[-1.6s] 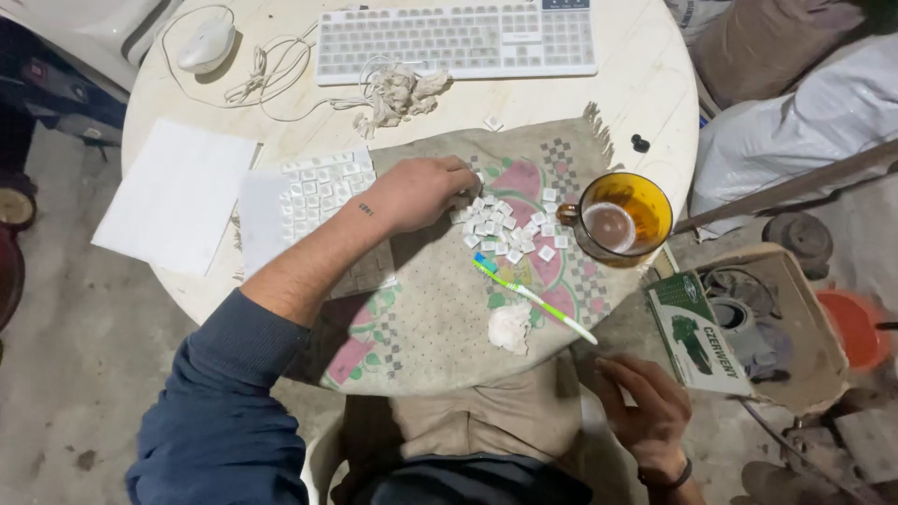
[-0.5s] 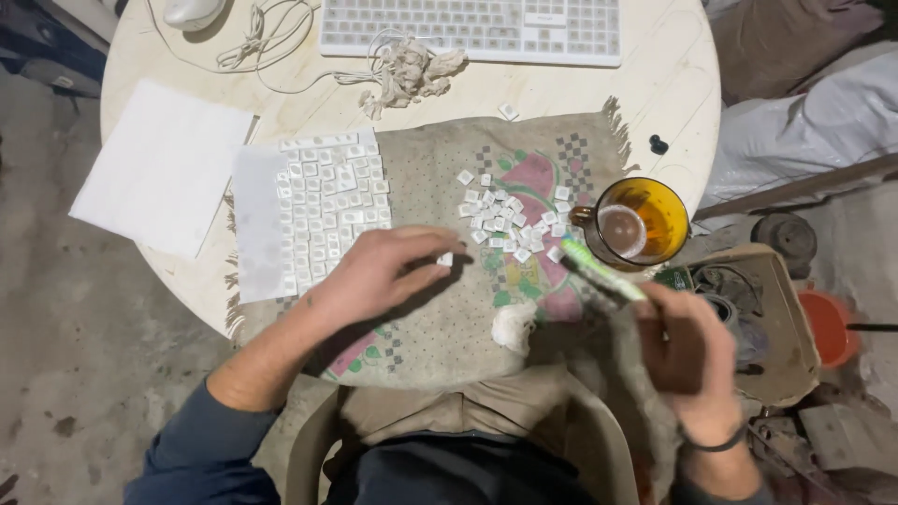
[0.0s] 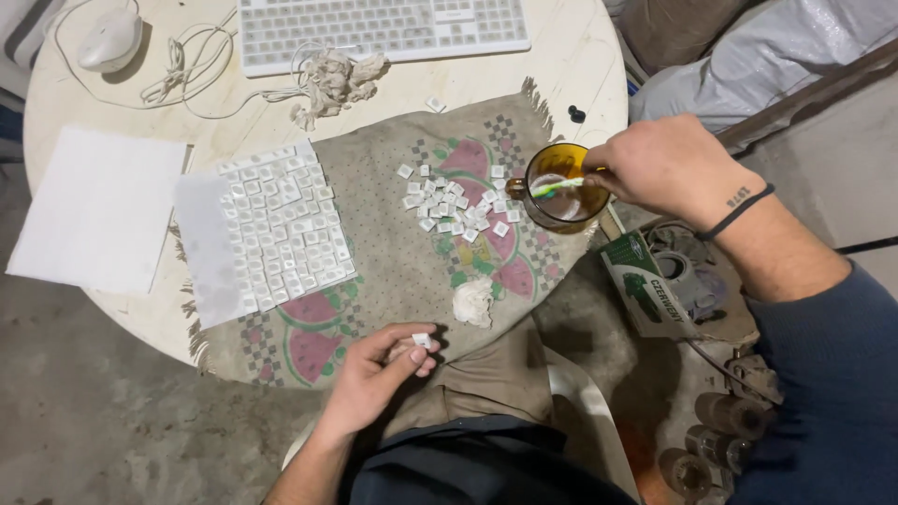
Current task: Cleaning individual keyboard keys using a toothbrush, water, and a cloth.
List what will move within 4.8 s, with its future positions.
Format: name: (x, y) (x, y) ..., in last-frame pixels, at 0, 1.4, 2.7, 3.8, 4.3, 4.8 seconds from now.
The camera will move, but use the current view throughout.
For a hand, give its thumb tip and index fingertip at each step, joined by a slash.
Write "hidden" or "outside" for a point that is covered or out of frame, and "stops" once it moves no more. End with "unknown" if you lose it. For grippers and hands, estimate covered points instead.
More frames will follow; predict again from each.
green toothbrush: (582, 182) (541, 317) (597, 351) (511, 350) (473, 373) (413, 388)
white keycap: (421, 341) (493, 304) hidden hidden hidden hidden
left hand: (420, 353)/(430, 331) (499, 311)/(508, 291) (570, 341)/(569, 318) (452, 369)/(447, 347) (405, 389)/(393, 375) (335, 424)/(314, 417)
right hand: (594, 180)/(595, 170) (556, 328)/(549, 306) (604, 354)/(604, 332) (530, 359)/(517, 337) (487, 389)/(470, 366) (413, 405)/(399, 383)

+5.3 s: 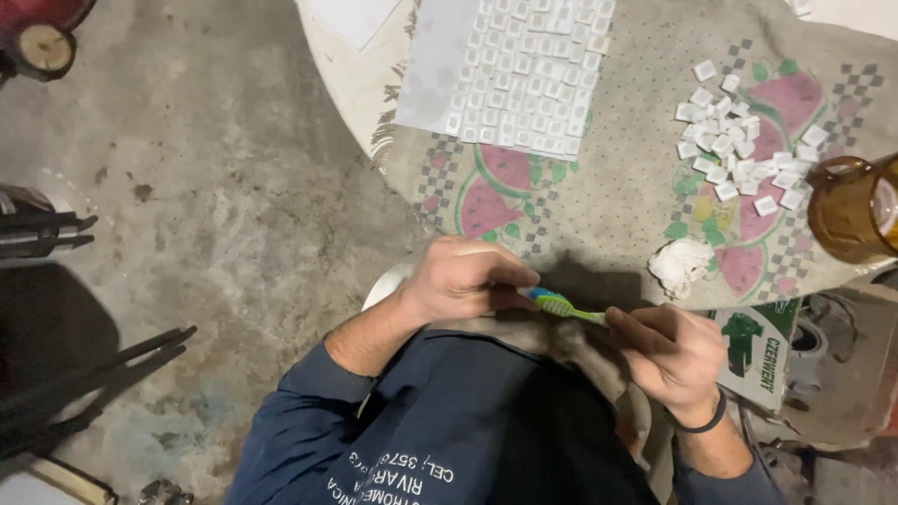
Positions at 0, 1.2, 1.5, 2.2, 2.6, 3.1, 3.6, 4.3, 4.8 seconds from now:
green toothbrush: (599, 318) (654, 317) (614, 308) (598, 290) (601, 295) (631, 301) (637, 298) (623, 280) (629, 281)
white keycap: hidden (539, 284) (553, 263) (552, 243) (561, 240) (566, 248) (570, 255) (574, 219) (589, 237)
left hand: (526, 302)/(525, 277) (542, 292)/(543, 283) (555, 271)/(570, 261) (539, 244)/(569, 253) (545, 239)/(571, 244) (562, 283)/(566, 273) (561, 269)/(567, 260) (561, 222)/(569, 220) (583, 244)/(591, 243)
right hand: (623, 338)/(614, 312) (675, 342)/(670, 312) (622, 325)/(629, 305) (604, 307)/(616, 287) (606, 316)/(618, 292) (657, 324)/(648, 291) (661, 321)/(657, 294) (636, 306)/(646, 285) (639, 306)/(647, 282)

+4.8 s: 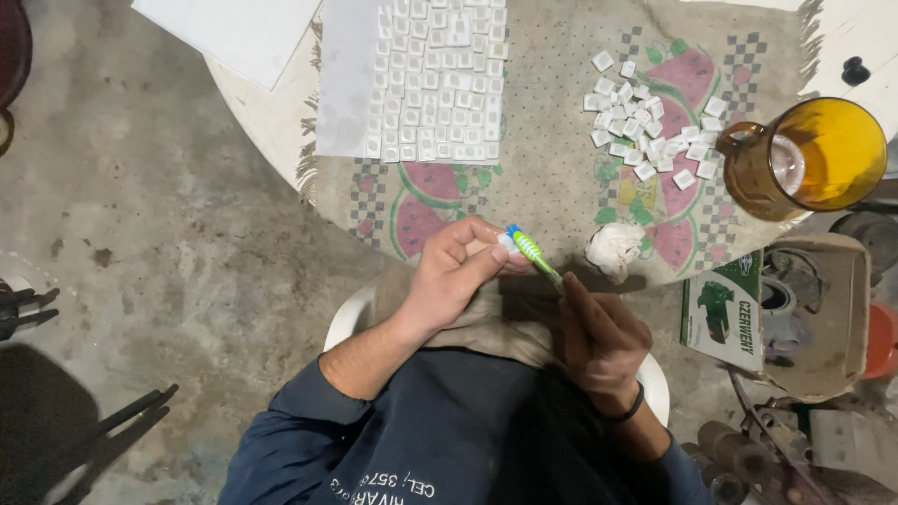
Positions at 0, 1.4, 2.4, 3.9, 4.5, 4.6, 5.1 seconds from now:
green toothbrush: (554, 278) (547, 277) (546, 286) (569, 292) (650, 322) (636, 309) (631, 298)
white keycap: (507, 243) (507, 225) (496, 259) hidden hidden hidden hidden
left hand: (502, 250)/(510, 248) (499, 233)/(501, 233) (488, 254)/(502, 255) (433, 223)/(479, 226) (485, 318)/(491, 301) (493, 313)/(500, 297) (511, 303)/(518, 286)
right hand: (569, 300)/(569, 277) (559, 307)/(562, 281) (558, 316)/(559, 289) (579, 324)/(587, 294) (651, 340)/(663, 324) (649, 329)/(660, 304) (649, 320)/(659, 298)

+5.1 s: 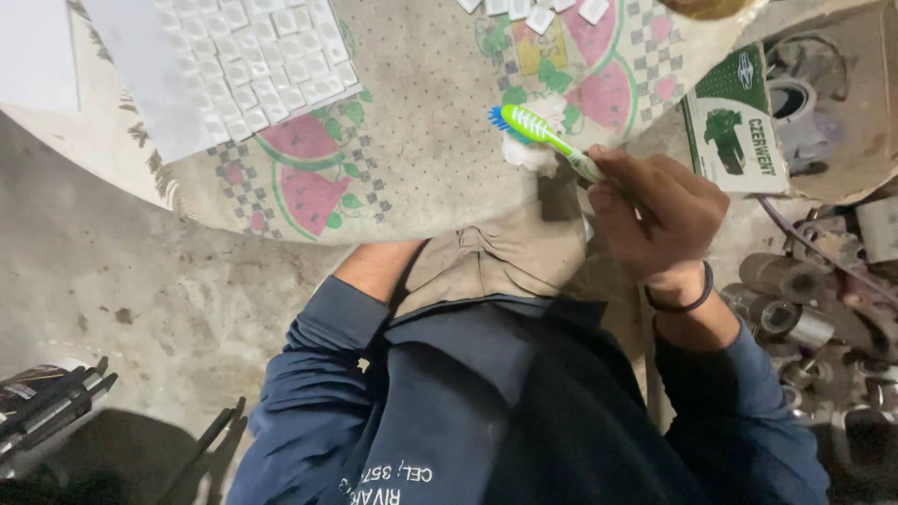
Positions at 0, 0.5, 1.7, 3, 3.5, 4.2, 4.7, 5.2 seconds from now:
green toothbrush: (578, 160) (554, 219) (484, 60) (455, 99) stops
white keycap: hidden (413, 284) (373, 139) hidden hidden hidden hidden hidden
small crumpled white cloth: (535, 137) (535, 137) (535, 137) (428, 127) (457, 164) (453, 162) (460, 162) (450, 157)
left hand: (462, 210)/(466, 188) (417, 293)/(426, 273) (361, 149)/(377, 121) (408, 188)/(431, 140) (376, 180)/(368, 92) (422, 175)/(433, 157) (422, 176)/(443, 159) (426, 175)/(420, 125)
right hand: (602, 183)/(607, 148) (585, 263)/(569, 209) (519, 85)/(509, 49) (433, 157)/(431, 130) (454, 165)/(441, 137) (452, 168)/(456, 132) (456, 186)/(467, 143) (452, 182)/(447, 117)

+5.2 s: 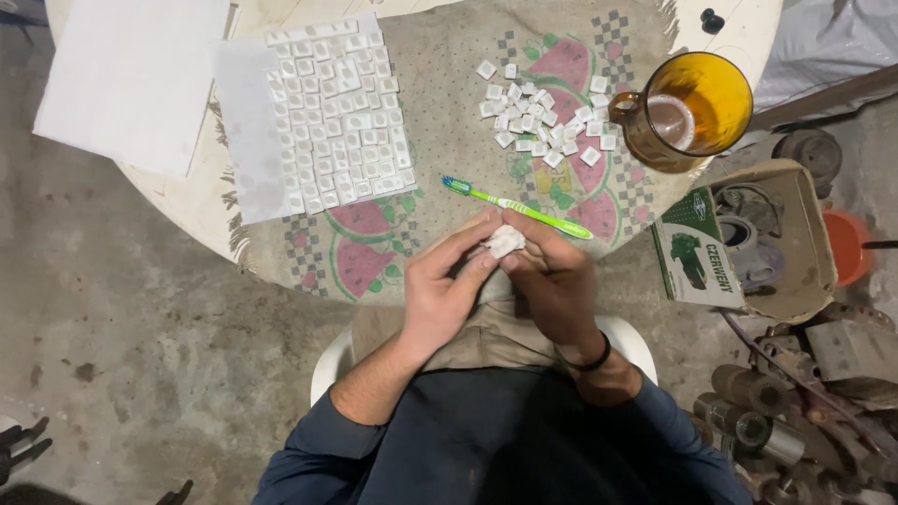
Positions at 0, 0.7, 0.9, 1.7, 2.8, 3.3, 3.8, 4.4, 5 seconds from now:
small crumpled white cloth: (505, 243) (492, 247) (492, 247) (493, 257) (500, 257) (502, 255) (504, 254) (501, 247) (485, 244)
left hand: (492, 252)/(493, 219) (475, 249)/(475, 222) (481, 260)/(477, 235) (485, 278)/(486, 243) (478, 271)/(481, 240) (479, 266)/(484, 239) (481, 268)/(472, 240) (480, 276)/(470, 247) (481, 266)/(469, 244)
right hand: (505, 259)/(504, 216) (502, 267)/(515, 221) (498, 261)/(501, 230) (499, 271)/(504, 274) (500, 260)/(492, 247) (495, 263)/(487, 245) (502, 265)/(494, 244) (508, 266)/(496, 229) (501, 267)/(492, 252)

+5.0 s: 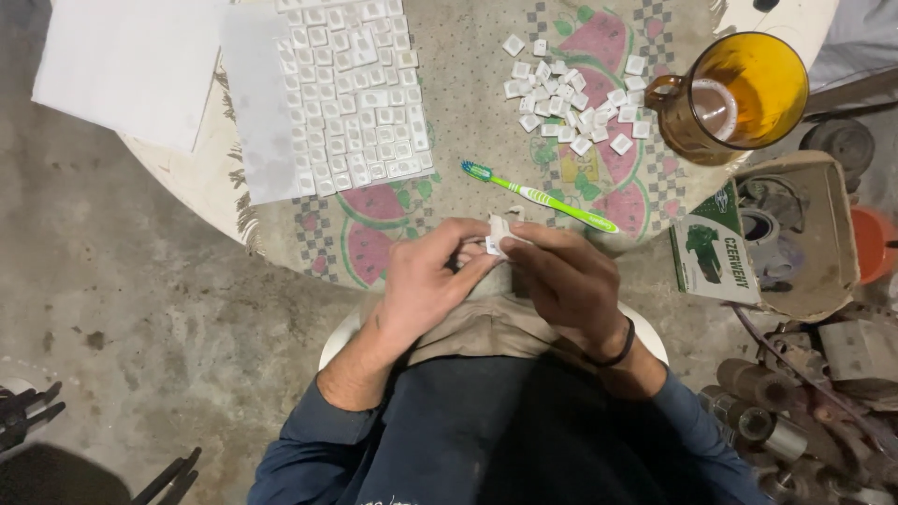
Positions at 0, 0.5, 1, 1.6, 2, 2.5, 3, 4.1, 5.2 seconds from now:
white keycap: (492, 244) (489, 247) (477, 238) (272, 131) (266, 117) hidden hidden outside hidden
small crumpled white cloth: (502, 231) (527, 227) (509, 221) (498, 217) (498, 213) (499, 214) (495, 211) (501, 218) (446, 235)
left hand: (496, 254)/(485, 229) (491, 255)/(481, 234) (479, 248)/(466, 225) (212, 83)/(207, 75) (252, 129)/(248, 102) (261, 126)/(254, 120) (216, 28)/(209, 13) outside (420, 242)/(433, 222)
right hand: (517, 257)/(510, 240) (546, 247)/(540, 233) (527, 244)/(523, 231) (508, 236)/(504, 227) (512, 233)/(509, 219) (511, 236)/(509, 223) (506, 230)/(504, 221) (509, 245)/(504, 231) (503, 260)/(504, 220)

